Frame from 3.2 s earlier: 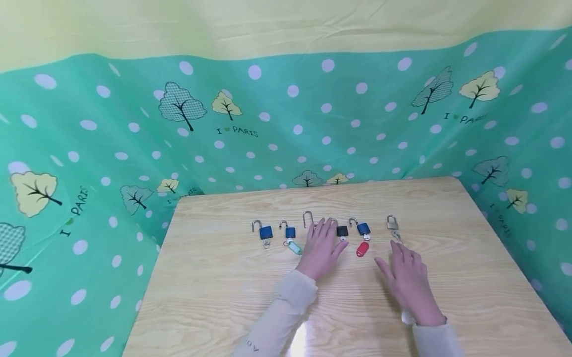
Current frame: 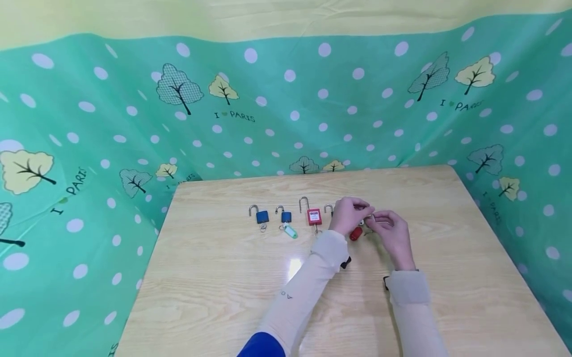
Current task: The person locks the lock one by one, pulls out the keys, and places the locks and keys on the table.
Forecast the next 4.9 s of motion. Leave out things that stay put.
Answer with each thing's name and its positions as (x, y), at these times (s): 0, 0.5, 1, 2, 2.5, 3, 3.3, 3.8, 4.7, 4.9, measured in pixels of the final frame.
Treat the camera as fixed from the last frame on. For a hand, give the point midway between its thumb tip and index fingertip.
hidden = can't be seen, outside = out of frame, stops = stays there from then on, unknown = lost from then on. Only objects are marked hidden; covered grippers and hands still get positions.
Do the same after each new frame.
silver padlock: (372, 217) (368, 219) (369, 219) (370, 219) (372, 220) (364, 222) (365, 226) stops
left hand: (371, 209) (370, 209) (371, 206) (371, 209) (374, 209) (363, 216) (364, 217) (362, 218) (359, 222) (359, 225)
right hand: (368, 219) (367, 218) (368, 220) (370, 220) (372, 219) (364, 223) (366, 224) (364, 226) (360, 227) (360, 228)

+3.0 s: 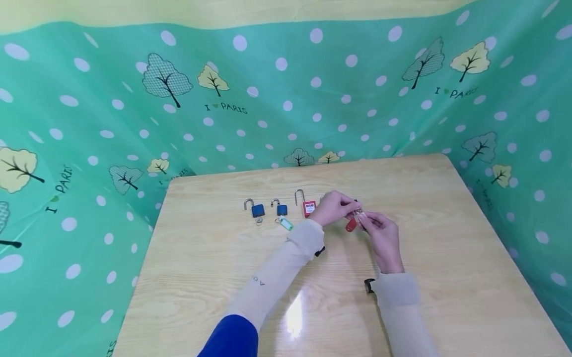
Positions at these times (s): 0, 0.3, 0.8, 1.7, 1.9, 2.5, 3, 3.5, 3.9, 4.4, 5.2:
silver padlock: (360, 214) (361, 218) (360, 218) (357, 221) (358, 220) (368, 219) (377, 212) (376, 198) (380, 202) (378, 203) (375, 206)
bunch of silver keys: (367, 228) (364, 229) (362, 228) hidden hidden (370, 227) (379, 225) (388, 223) (382, 225) (381, 218) (377, 220)
left hand: (359, 208) (360, 209) (358, 209) (355, 214) (355, 217) (366, 213) (377, 210) (377, 199) (380, 205) (376, 207) (364, 198)
right hand: (360, 215) (362, 216) (360, 218) (356, 219) (356, 220) (368, 227) (377, 220) (387, 225) (381, 223) (381, 219) (379, 217)

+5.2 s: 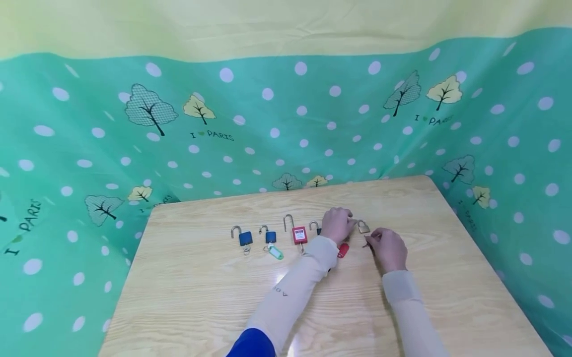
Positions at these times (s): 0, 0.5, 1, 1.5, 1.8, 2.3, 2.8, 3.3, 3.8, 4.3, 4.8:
left hand: (353, 220) (333, 218) (332, 223) (336, 227) (341, 227) (335, 219) (340, 213) (340, 216) (339, 218) (342, 223) (338, 216)
right hand: (368, 239) (355, 227) (344, 233) (343, 238) (344, 238) (341, 233) (339, 230) (335, 231) (337, 230) (339, 231) (339, 234)

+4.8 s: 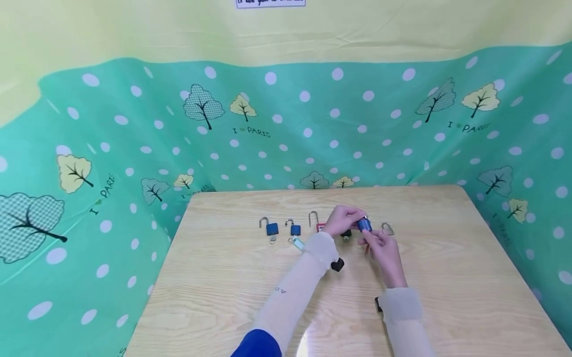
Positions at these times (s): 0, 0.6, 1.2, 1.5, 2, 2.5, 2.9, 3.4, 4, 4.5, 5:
key with red tag: (367, 247) (372, 247) (371, 247) (372, 253) (374, 252) (375, 255) (376, 253) stops
left hand: (363, 214) (372, 219) (367, 224) (369, 224) (366, 222) (367, 223) (366, 223) (358, 215) (340, 211) (335, 221) (337, 221)
right hand: (363, 231) (370, 236) (375, 246) (375, 252) (373, 247) (374, 247) (370, 246) (372, 244) (357, 235) (345, 230) (346, 234)

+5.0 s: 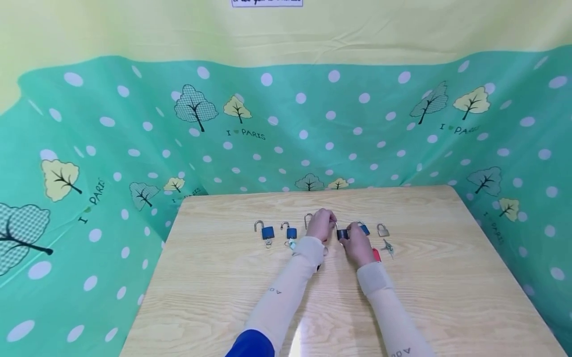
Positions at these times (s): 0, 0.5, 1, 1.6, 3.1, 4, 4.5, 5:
black padlock: (342, 234) (343, 234) (340, 228) (341, 225) (346, 224) (348, 228) (349, 227) (354, 231)
left hand: (334, 223) (336, 222) (335, 216) (340, 210) (345, 214) (348, 216) (351, 218) (356, 219)
right hand: (343, 236) (341, 239) (339, 231) (341, 227) (347, 224) (346, 236) (349, 235) (352, 235)

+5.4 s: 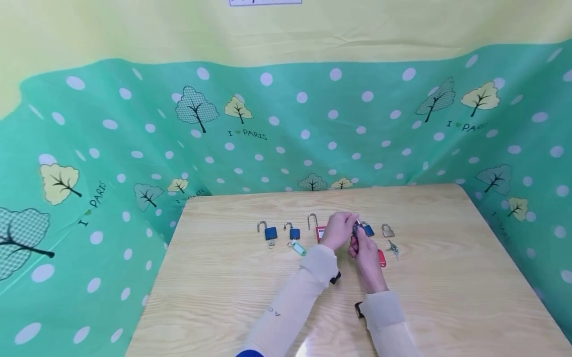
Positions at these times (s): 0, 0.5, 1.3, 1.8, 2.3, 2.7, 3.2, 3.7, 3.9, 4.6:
left hand: (355, 223) (347, 228) (346, 230) (355, 231) (354, 240) (352, 240) (345, 234) (349, 233) (340, 222) (317, 223)
right hand: (353, 236) (352, 239) (355, 245) (358, 242) (354, 245) (358, 249) (357, 250) (355, 253) (350, 244) (323, 231)

